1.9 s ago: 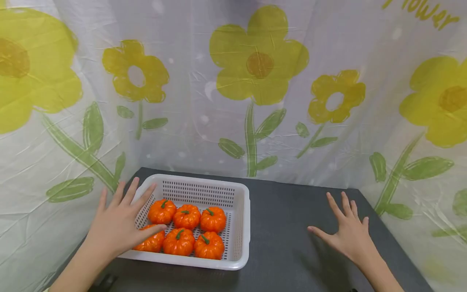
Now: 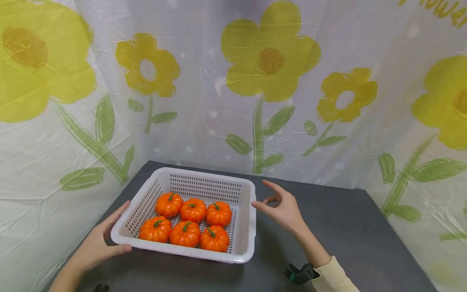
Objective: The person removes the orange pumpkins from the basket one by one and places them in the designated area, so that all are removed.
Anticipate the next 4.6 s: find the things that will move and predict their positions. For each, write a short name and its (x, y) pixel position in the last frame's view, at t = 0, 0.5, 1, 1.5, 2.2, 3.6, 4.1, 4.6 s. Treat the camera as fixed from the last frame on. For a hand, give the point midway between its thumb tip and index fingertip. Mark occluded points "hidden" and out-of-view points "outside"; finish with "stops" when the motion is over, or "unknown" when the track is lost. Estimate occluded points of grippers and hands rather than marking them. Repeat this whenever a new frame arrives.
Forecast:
small orange pumpkin: (219, 214) (219, 214) (219, 214) (219, 214) (219, 214) (219, 212) (219, 210) (221, 203)
right hand: (254, 191) (230, 182) (216, 176) (209, 184) (210, 202) (218, 210) (218, 208) (219, 202)

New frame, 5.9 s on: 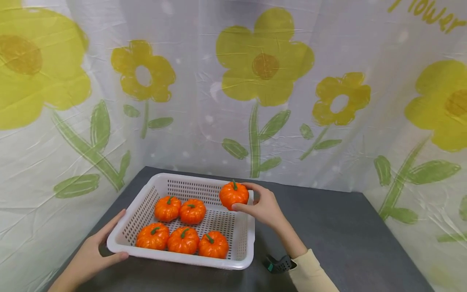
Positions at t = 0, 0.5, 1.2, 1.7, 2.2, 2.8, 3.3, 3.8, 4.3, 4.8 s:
small orange pumpkin: (233, 195) (253, 195) (272, 196) (279, 200) (275, 204) (274, 198) stops
right hand: (232, 194) (252, 195) (271, 196) (277, 200) (274, 202) (273, 198) (273, 198) (273, 197) (273, 198) (275, 193)

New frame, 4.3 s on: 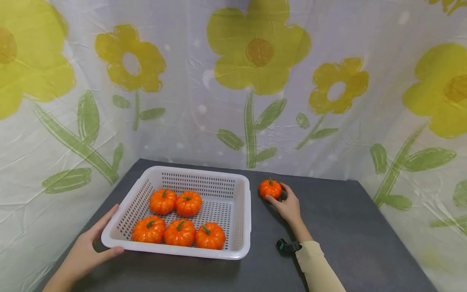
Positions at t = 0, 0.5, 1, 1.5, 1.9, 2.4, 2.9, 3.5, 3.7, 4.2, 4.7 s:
right hand: (269, 189) (271, 184) (268, 173) (259, 169) (249, 160) (216, 164) (195, 199) (205, 227) (206, 230) stops

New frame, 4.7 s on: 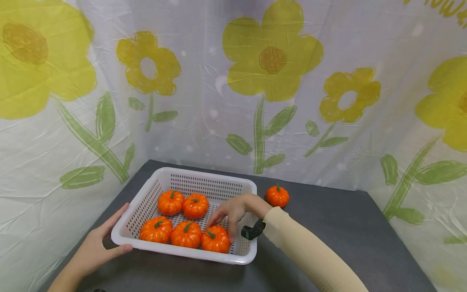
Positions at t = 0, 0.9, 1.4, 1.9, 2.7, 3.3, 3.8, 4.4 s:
small orange pumpkin: (215, 240) (221, 219) (226, 205) (234, 197) (262, 185) (289, 178) (302, 183) (301, 198)
right hand: (214, 235) (221, 212) (227, 201) (234, 197) (262, 186) (289, 178) (301, 183) (301, 198)

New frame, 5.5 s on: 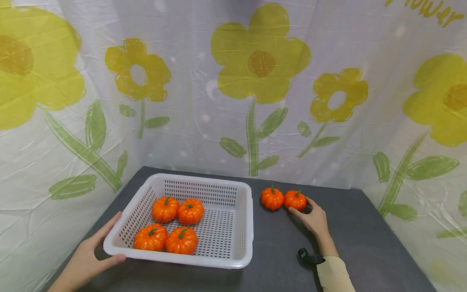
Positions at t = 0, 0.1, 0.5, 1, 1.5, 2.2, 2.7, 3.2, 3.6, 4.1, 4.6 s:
right hand: (294, 201) (294, 202) (294, 202) (294, 202) (293, 202) (299, 195) (285, 185) (264, 176) (251, 171) (236, 162) (212, 159)

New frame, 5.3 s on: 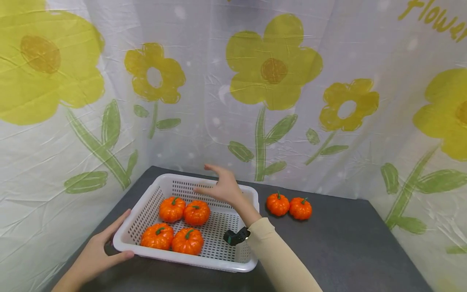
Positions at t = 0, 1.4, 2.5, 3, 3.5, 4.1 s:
small orange pumpkin: (196, 213) (196, 213) (196, 209) (195, 202) (196, 193) (198, 188)
right hand: (195, 176) (195, 210) (196, 207) (194, 199) (196, 191) (197, 187)

